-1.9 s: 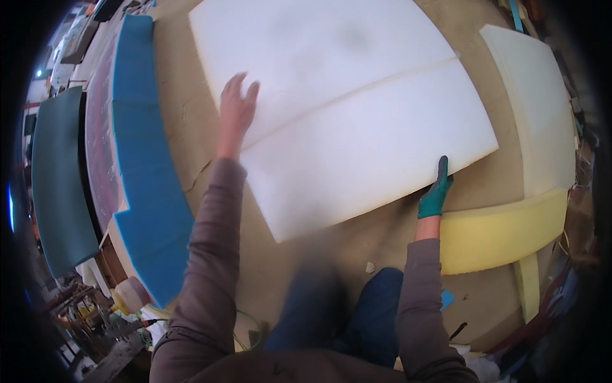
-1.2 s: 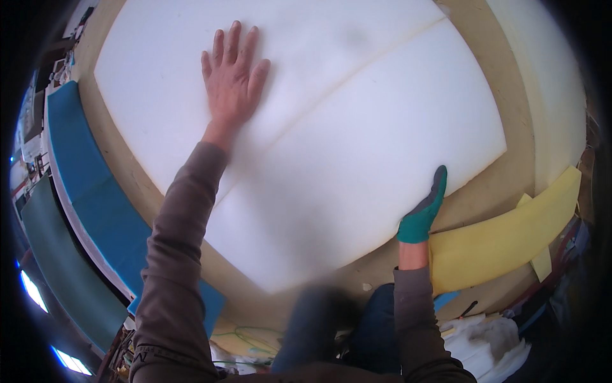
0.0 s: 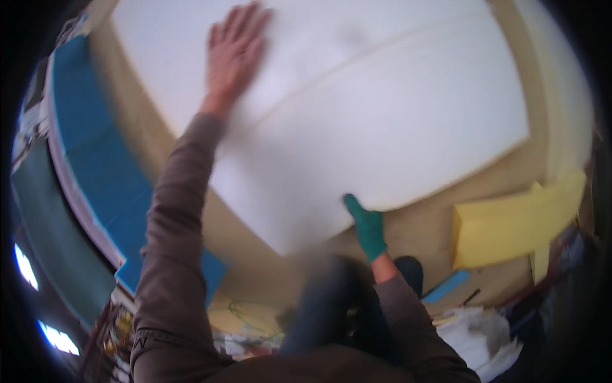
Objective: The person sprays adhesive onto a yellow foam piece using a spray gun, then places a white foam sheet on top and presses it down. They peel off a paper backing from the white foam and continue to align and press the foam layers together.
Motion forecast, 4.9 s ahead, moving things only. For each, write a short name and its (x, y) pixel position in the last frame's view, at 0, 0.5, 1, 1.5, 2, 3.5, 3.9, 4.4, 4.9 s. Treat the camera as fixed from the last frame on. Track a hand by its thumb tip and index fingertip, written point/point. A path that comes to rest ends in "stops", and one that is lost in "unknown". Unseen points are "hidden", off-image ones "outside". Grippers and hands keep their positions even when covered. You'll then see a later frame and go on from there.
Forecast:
large white foam sheet with a seam: (320, 77) (328, 59) (326, 70) stops
wide yellow foam slab: (521, 225) (521, 225) (521, 225) (519, 221) (508, 243) (448, 219) (416, 222) (405, 228) (397, 237)
left hand: (260, 37)/(268, 10) (290, 183)/(292, 167) (335, 202)/(325, 197) (322, 200)/(319, 199) (366, 240)/(360, 220) (315, 268)/(299, 245) (290, 258)/(279, 237) (287, 254)/(278, 234) (292, 249)/(279, 231)
right hand: (347, 208)/(346, 199) (360, 200)/(348, 189) (472, 264)/(463, 254) (506, 225)/(503, 213) (493, 243)/(496, 230) (458, 205)/(458, 189) (430, 216)/(434, 199) (425, 218)/(429, 201) (432, 211)/(429, 199)

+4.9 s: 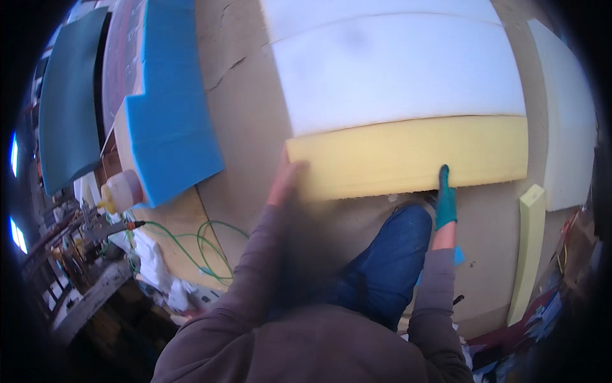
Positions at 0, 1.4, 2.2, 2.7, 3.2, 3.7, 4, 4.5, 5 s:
wide yellow foam slab: (416, 155) (410, 159) (422, 153) (426, 146) (432, 143) (429, 148) (449, 119) (406, 93) (406, 73)
left hand: (302, 163)/(296, 146) (318, 161)/(312, 153) (290, 153)/(285, 133) (415, 137)/(424, 111) (409, 136)/(418, 108) (381, 193)/(387, 162) (358, 138)/(367, 110) (296, 147)/(272, 141) (260, 108)/(260, 105)
right hand: (443, 166)/(439, 167) (478, 165)/(468, 168) (456, 166)/(453, 162) (448, 169)/(446, 167) (442, 161)/(445, 159) (456, 175)/(454, 171) (474, 156)/(478, 137) (465, 136)/(460, 129) (426, 90)/(429, 95)

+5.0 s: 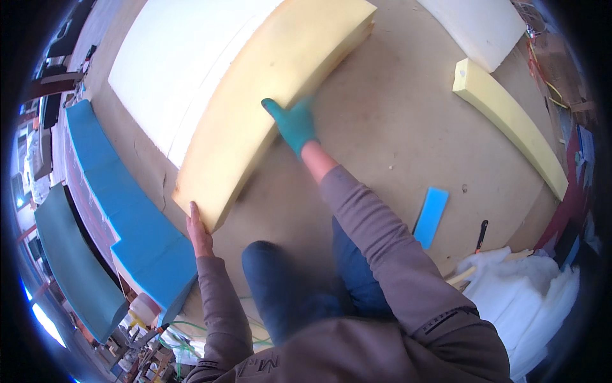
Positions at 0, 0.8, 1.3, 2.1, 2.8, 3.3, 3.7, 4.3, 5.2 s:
wide yellow foam slab: (263, 96) (266, 96) (243, 107) (235, 86) (241, 87) (227, 94) (171, 90) stops
left hand: (189, 204)/(193, 201) (198, 221)/(210, 202) (174, 228)/(180, 210) (169, 204)/(189, 198) (172, 205)/(188, 200) (153, 205)/(161, 197) (221, 167)/(204, 152) (240, 181)/(235, 178) (206, 188)/(209, 184)
right hand: (265, 102)/(283, 98) (358, 2)/(364, 9) (358, 16)/(358, 15) (321, 8)/(332, 13) (324, 5)/(330, 16) outside/(330, 4) (358, 16)/(364, 14) (365, 90)/(381, 83) (193, 181)/(176, 162)

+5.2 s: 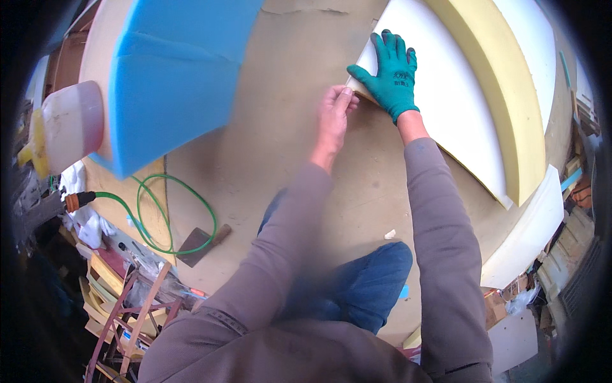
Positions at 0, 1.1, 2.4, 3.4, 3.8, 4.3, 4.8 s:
long strip of paper backing: (363, 92) (363, 94) (374, 101) (376, 108) (368, 106) stops
left hand: (347, 89)/(351, 91) (347, 85)/(354, 93) (366, 105)/(364, 105) (368, 112)/(364, 107) (350, 88)/(346, 84) (349, 94)/(346, 97) (352, 93)/(347, 89)
right hand: (350, 66)/(373, 33) (356, 63)/(377, 34) (369, 60)/(384, 35) stops

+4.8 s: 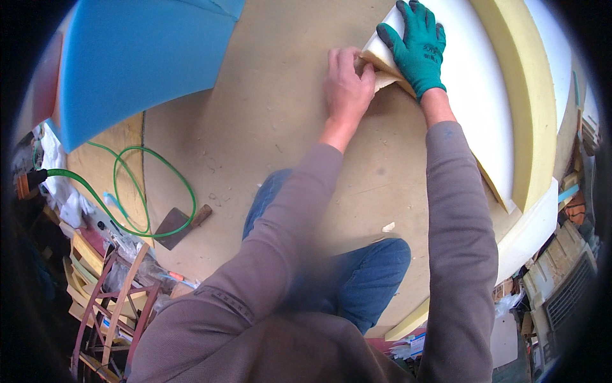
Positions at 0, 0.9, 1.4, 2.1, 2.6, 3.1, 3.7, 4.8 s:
long strip of paper backing: (384, 80) (378, 86) (387, 79) (411, 107) (408, 120) (407, 108) (406, 109) (406, 128)
left hand: (365, 65)/(360, 60) (379, 107)/(370, 93) (382, 85)/(374, 76) (396, 132)/(400, 133) (390, 143)/(393, 144) (395, 153)/(390, 144) (411, 96)/(409, 92) (408, 122)/(407, 120)
right hand: (384, 34)/(406, 8) (384, 32)/(407, 7) (386, 30)/(408, 6) (387, 29)/(403, 8) (469, 110)/(457, 96) (403, 107)/(399, 110) (399, 110)/(396, 111) (410, 114)/(404, 106)

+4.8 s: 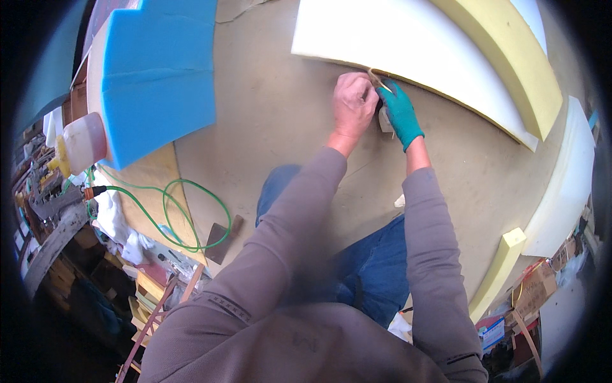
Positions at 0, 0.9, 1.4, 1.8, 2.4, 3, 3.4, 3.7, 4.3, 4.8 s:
long strip of paper backing: (382, 101) (373, 101) (369, 100) (364, 105) (380, 112) (442, 178) (477, 221) stops
small tan paper scrap: hidden hidden hidden hidden hidden hidden hidden (379, 77) (383, 96) (383, 96)
left hand: (373, 93)/(371, 91) (361, 75)/(357, 73) (365, 88)/(365, 86) (360, 56)/(350, 53) (361, 63)/(350, 60) (371, 74)/(364, 73) (366, 67)/(358, 67) (384, 90)/(379, 93) (367, 72)/(365, 73) (366, 67)/(364, 64)
right hand: (379, 86)/(377, 82) (375, 76)/(368, 74) (362, 74)/(366, 84) (369, 81)/(372, 85) (387, 102)/(389, 107) (454, 174)/(452, 174) (470, 228)/(472, 240) (467, 228)/(465, 238) stops

